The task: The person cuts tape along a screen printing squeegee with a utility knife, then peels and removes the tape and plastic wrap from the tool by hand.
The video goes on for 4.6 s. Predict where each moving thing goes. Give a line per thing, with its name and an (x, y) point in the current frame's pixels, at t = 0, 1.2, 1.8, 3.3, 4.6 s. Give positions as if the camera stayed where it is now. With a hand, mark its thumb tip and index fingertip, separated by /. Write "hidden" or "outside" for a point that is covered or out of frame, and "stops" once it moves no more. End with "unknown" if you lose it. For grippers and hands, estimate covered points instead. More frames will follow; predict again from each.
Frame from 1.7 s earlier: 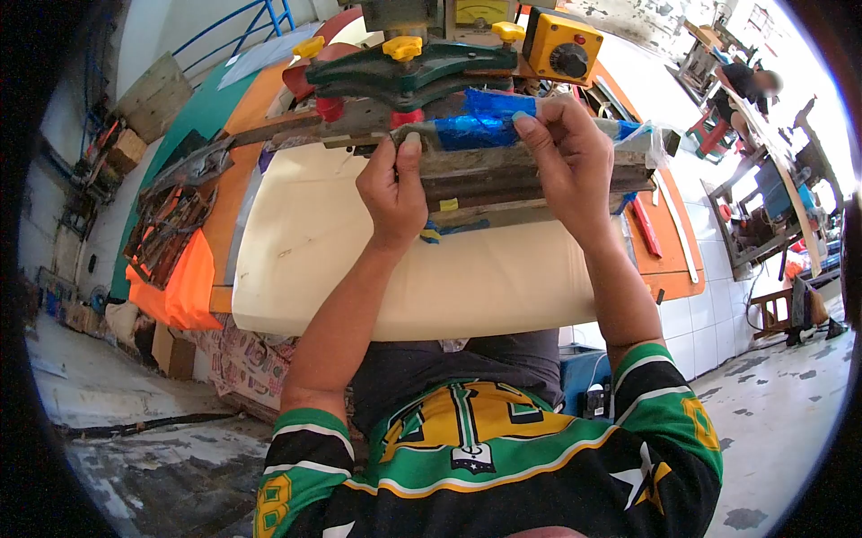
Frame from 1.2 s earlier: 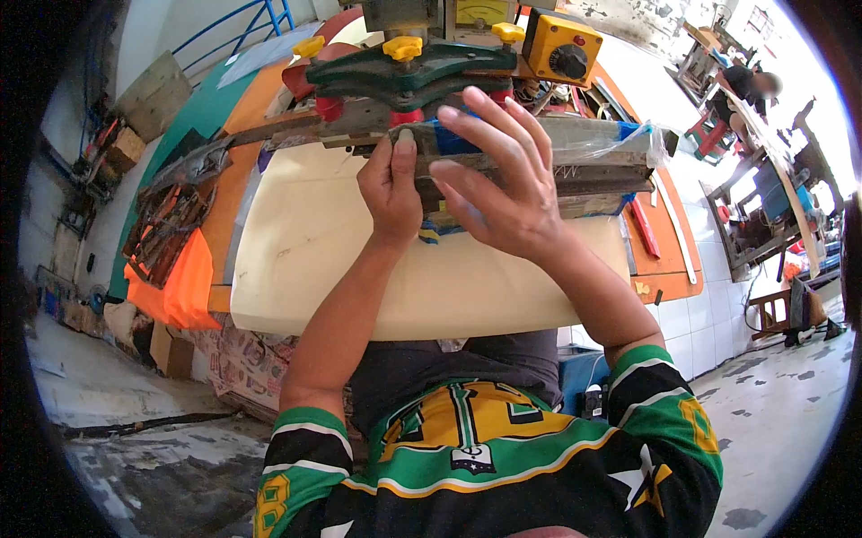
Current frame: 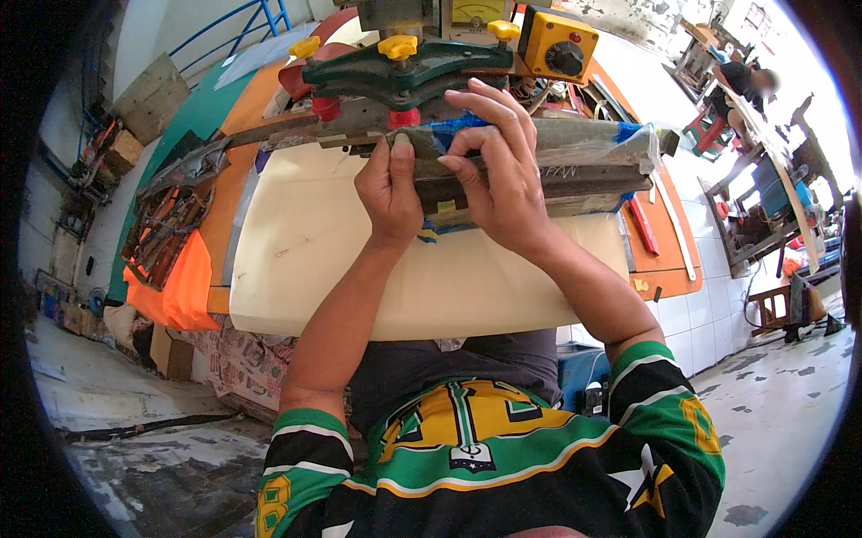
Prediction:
crumpled blue tape with clear plastic wrap: (458, 130) (490, 119) (480, 123) (501, 121) (541, 113)
left hand: (402, 144)/(413, 144) (400, 141)/(410, 137) (415, 144)/(419, 140) (430, 136)/(427, 133) (431, 150)/(427, 147)
right hand: (446, 157)/(461, 148) (499, 142)/(525, 106) (480, 151)/(496, 145) (494, 159)/(538, 112) (554, 117)/(550, 107)

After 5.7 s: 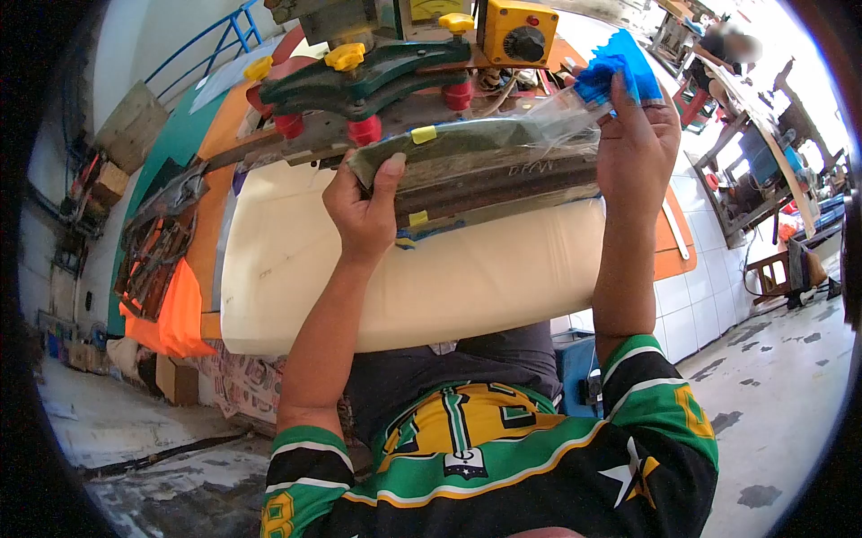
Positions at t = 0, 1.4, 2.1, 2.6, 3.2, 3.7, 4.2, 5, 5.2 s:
long metal tool with taped grey-green cover: (490, 169) (515, 169) (519, 166) (522, 169) (497, 156) (386, 200) (390, 205) (388, 210) (389, 216)
crumpled blue tape with clear plastic wrap: (613, 78) (719, 94) (709, 80) (716, 91) (700, 123) (630, 147) (707, 128) (525, 176) (533, 166)
left hand: (394, 159)/(389, 156) (399, 166)/(391, 161) (403, 165)/(393, 162) (405, 168)/(393, 163) (361, 147)/(355, 138) (231, 190)/(239, 189) (231, 206)/(236, 194) (229, 215)/(227, 200) (229, 224)/(228, 210)
right hand: (622, 77)/(613, 63) (719, 93)/(720, 83) (705, 76)/(706, 78) (723, 94)/(708, 87) (698, 123)/(644, 94) (635, 141)/(567, 120) (728, 143)/(715, 110) (523, 192)/(499, 144) (530, 179)/(509, 147)

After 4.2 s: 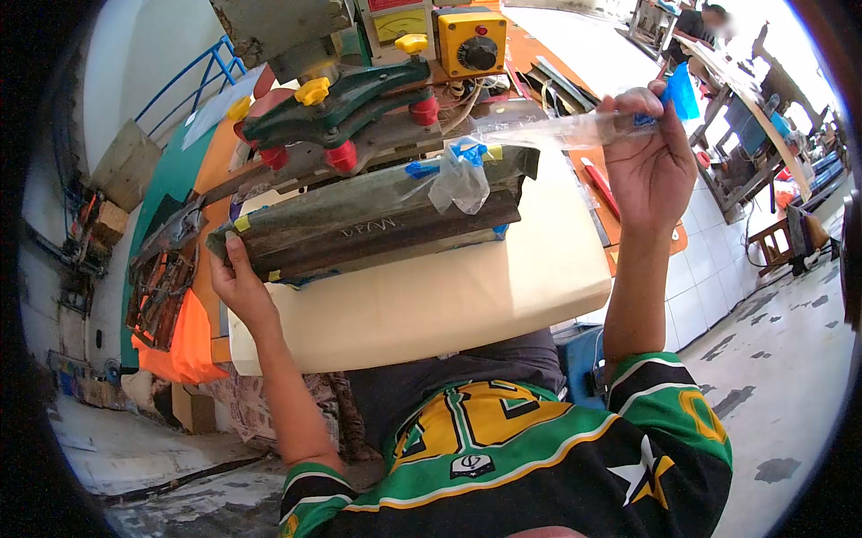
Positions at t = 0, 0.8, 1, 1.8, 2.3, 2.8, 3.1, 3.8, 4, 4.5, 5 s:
crumpled blue tape with clear plastic wrap: (663, 105) (485, 180) (491, 170) (481, 148) (482, 148) (488, 158) (487, 136) (488, 128) stops
small scrap of clear tape: hidden hidden hidden hidden hidden hidden hidden (435, 209) (430, 215) (419, 231) (402, 240)
left hand: (228, 236)/(232, 225) (227, 245)/(224, 231) (228, 253)/(226, 240) (212, 278)/(184, 278) (416, 208)/(402, 187) (440, 196)/(418, 190) (437, 200)/(423, 192) (426, 219)/(425, 212) (424, 224)/(418, 217) (416, 241)/(410, 239) (406, 259)/(391, 253)
right hand: (688, 116)/(666, 85) (488, 196)/(454, 154) (491, 183)/(465, 156) (464, 168)/(452, 143) (482, 168)/(456, 150) (476, 175)/(455, 155) (465, 151)/(458, 139) (463, 139)/(458, 135) stops

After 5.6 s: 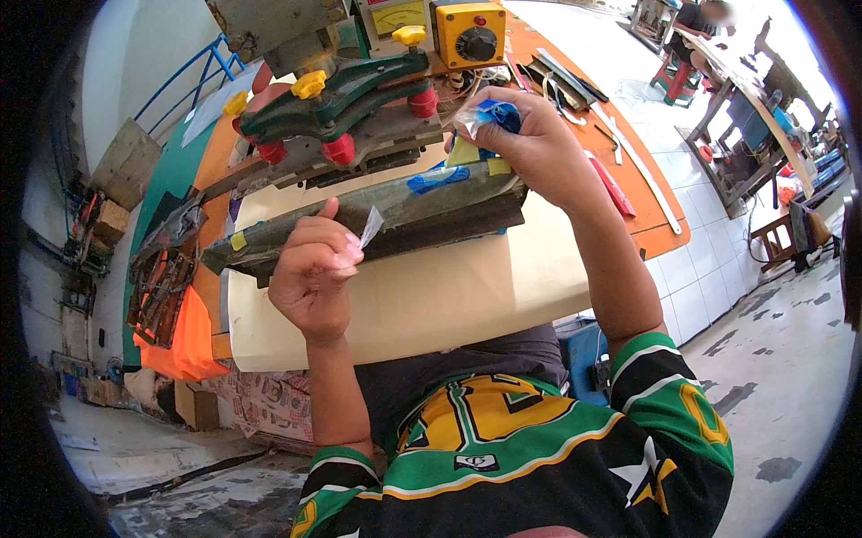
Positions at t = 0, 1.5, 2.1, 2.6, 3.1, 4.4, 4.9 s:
long metal tool with taped grey-green cover: (374, 219) (367, 226) (376, 248) (393, 288) (401, 304) (408, 305) (410, 305)
crumpled blue tape with clear plastic wrap: (489, 120) (492, 123) (506, 157) (530, 240) (523, 246) (530, 148) (539, 122)
left hand: (350, 262)/(337, 260) (208, 321)/(204, 321) (373, 277)/(333, 234) (396, 313)/(382, 301) (398, 336)/(400, 332) (410, 353)/(411, 352) (408, 358)/(411, 357)
right hand: (462, 131)/(463, 130) (468, 131)/(469, 128) (480, 162)/(482, 160) (502, 249)/(504, 238) (505, 263)/(500, 252) (514, 146)/(512, 146) (524, 115)/(528, 119)

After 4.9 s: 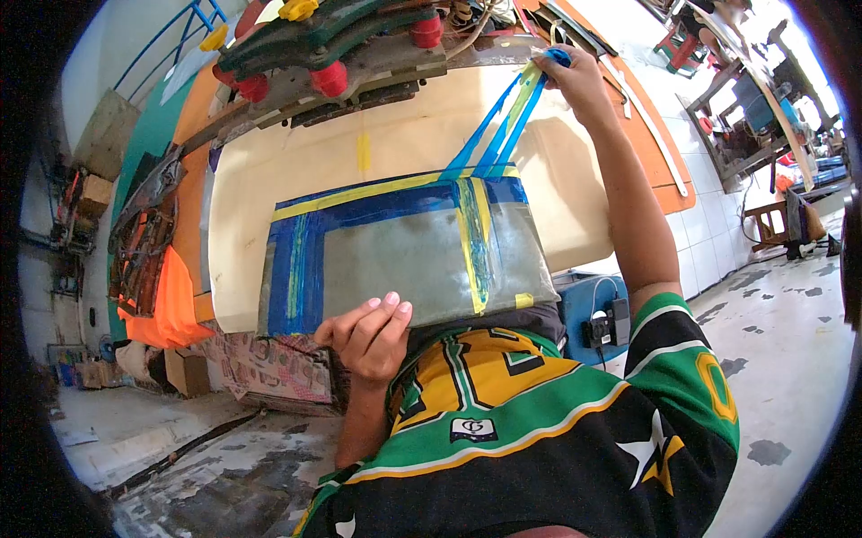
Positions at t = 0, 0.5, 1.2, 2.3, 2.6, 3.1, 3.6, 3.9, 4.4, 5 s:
long metal tool with taped grey-green cover: (405, 252) (404, 249) (399, 214) stops
crumpled blue tape with clear plastic wrap: (550, 65) (555, 69) (571, 86) (497, 136) (497, 139) (493, 131) (551, 79) (526, 94) (522, 142) (528, 153)
left hand: (404, 311)/(407, 309) (401, 307)/(407, 304) (399, 278)/(393, 259) (399, 278)/(402, 246) (395, 272)/(416, 244) (394, 269)/(414, 248) stops
right hand: (534, 56)/(537, 61) (544, 54)/(534, 49) (576, 58)/(569, 47) (480, 156)/(483, 136) (481, 148)/(482, 137) (480, 136)/(482, 126) (535, 57)/(533, 61) (512, 106)/(502, 91) (513, 150)/(521, 137) (516, 156)/(525, 145)

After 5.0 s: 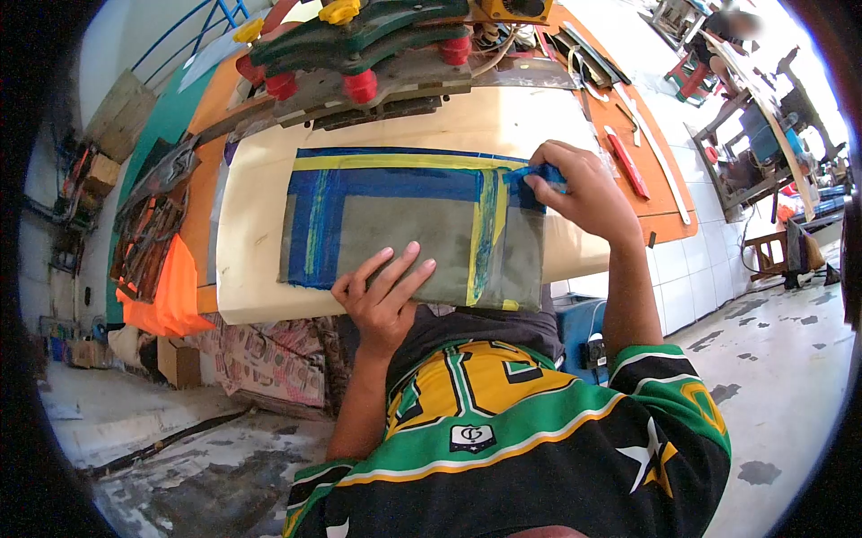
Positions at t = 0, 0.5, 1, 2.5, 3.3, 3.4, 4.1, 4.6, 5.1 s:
crumpled blue tape with clear plastic wrap: (544, 175) (554, 167) (549, 148) (533, 163) (611, 154) (636, 157) (608, 160) (600, 95) (586, 90)
left hand: (408, 284)/(429, 264) (401, 290)/(427, 265) (400, 291)/(428, 267) (400, 290)/(428, 265) (401, 289)/(430, 263) (401, 289)/(429, 262) (408, 293)/(431, 244) (421, 303)/(434, 254) (421, 304)/(435, 256)
right hand: (532, 177)/(541, 167) (539, 166)/(540, 170) (535, 148)/(543, 149) (530, 163)/(538, 157) (609, 144)/(610, 150) (634, 144)/(635, 148) (636, 144)/(609, 128) (618, 93)/(611, 79) (591, 50)/(576, 69)

